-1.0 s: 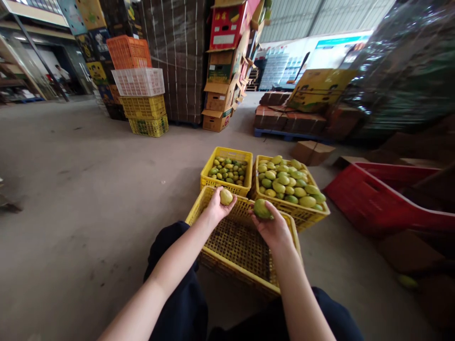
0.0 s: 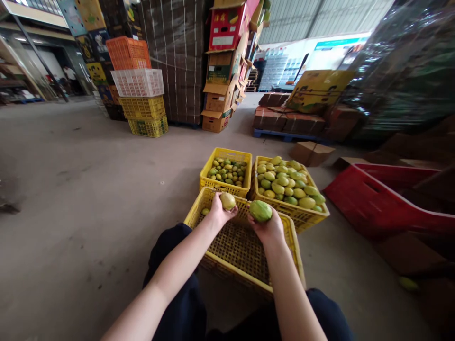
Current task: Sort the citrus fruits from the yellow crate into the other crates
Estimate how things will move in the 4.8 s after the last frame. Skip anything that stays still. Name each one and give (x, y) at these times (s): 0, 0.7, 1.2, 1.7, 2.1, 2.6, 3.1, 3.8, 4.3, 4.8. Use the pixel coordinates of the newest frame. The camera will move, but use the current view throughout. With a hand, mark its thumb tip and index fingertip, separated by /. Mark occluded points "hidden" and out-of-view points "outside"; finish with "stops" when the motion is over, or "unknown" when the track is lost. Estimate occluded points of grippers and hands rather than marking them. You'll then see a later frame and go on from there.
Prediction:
small yellow-green citrus fruit: (227, 202) (205, 200) (207, 198) (222, 201) (233, 203) (254, 212) (262, 214) (252, 212) (237, 204) (240, 205)
large green citrus fruit: (260, 211) (254, 212) (252, 210) (255, 214) (260, 216) (285, 226) (294, 230) (278, 228) (265, 225) (265, 225)
left hand: (221, 192)/(226, 195) (203, 191)/(203, 192) (203, 194)/(211, 193) (221, 190)/(220, 191) (231, 192)/(232, 193) (254, 200)/(255, 201) (266, 204)/(267, 205) (259, 199)/(259, 204) (238, 195)/(241, 194) (242, 196)/(246, 196)
right hand: (265, 204)/(258, 202) (257, 209)/(252, 203) (253, 208)/(247, 201) (258, 204)/(253, 201) (268, 212)/(262, 204) (294, 221)/(283, 210) (304, 223)/(294, 216) (283, 216)/(274, 213) (269, 218)/(263, 210) (269, 218)/(262, 212)

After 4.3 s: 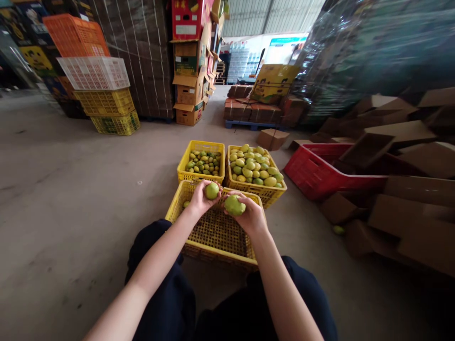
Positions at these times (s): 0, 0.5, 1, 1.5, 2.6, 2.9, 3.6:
small yellow-green citrus fruit: (211, 191) (213, 192) (210, 186) (212, 182) (210, 179) (212, 179) (204, 181)
large green citrus fruit: (235, 206) (236, 206) (241, 200) (241, 198) (238, 194) (239, 192) (241, 196)
left hand: (211, 183)/(214, 182) (214, 183)/(218, 183) (208, 178)/(213, 178) (205, 176)/(218, 177) (205, 171)/(215, 179) (209, 171)/(218, 179) (200, 173)/(211, 174)
right hand: (238, 199)/(233, 193) (238, 199)/(232, 194) (246, 190)/(237, 191) (246, 189)/(235, 191) (237, 190)/(235, 188) (238, 190)/(235, 189) (241, 189)/(242, 189)

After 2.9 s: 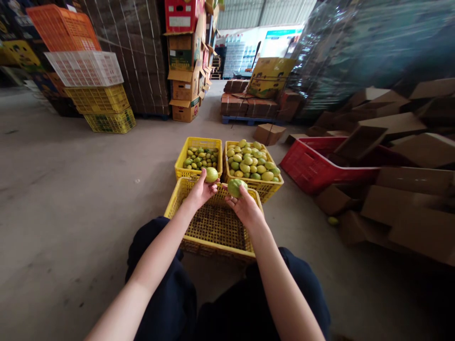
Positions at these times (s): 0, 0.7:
left hand: (207, 168)/(216, 175) (198, 169)/(209, 170)

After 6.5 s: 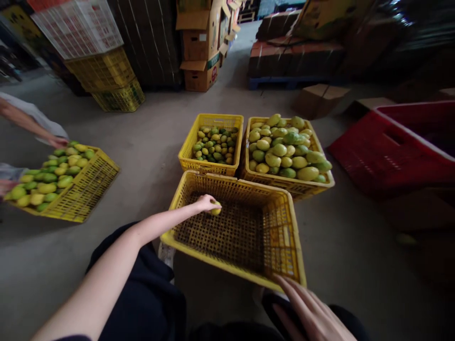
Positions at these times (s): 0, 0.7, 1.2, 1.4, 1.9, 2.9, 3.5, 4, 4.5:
small yellow citrus fruit: (215, 209) (234, 257) (240, 251) (243, 255) (253, 246) (226, 207) (195, 189) (196, 200) (201, 190)
large yellow-green citrus fruit: hidden hidden hidden hidden (128, 180) (214, 220) (232, 217) (240, 229) (241, 220)
left hand: (221, 208)/(218, 205) (153, 225)/(157, 221) (133, 204)/(128, 205) (143, 201)/(134, 205) (122, 172)/(134, 173) (213, 201)/(228, 197) (192, 177)/(199, 176) (197, 184)/(197, 184) (193, 181)/(199, 176)

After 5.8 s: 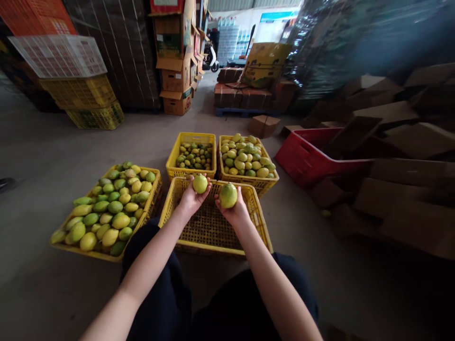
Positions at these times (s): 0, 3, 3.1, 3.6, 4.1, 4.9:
large yellow-green citrus fruit: (228, 196) (255, 147) (252, 141) hidden hidden hidden
left hand: (195, 176)/(204, 174) (179, 203)/(176, 193) (179, 204)/(176, 193) (180, 204)/(176, 193) (170, 201)/(169, 192) (117, 218)/(118, 218)
right hand: (238, 186)/(225, 186) (251, 147)/(257, 143) (248, 145)/(253, 140) (236, 150)/(239, 143) (277, 192)/(309, 171) (210, 253)/(212, 253)

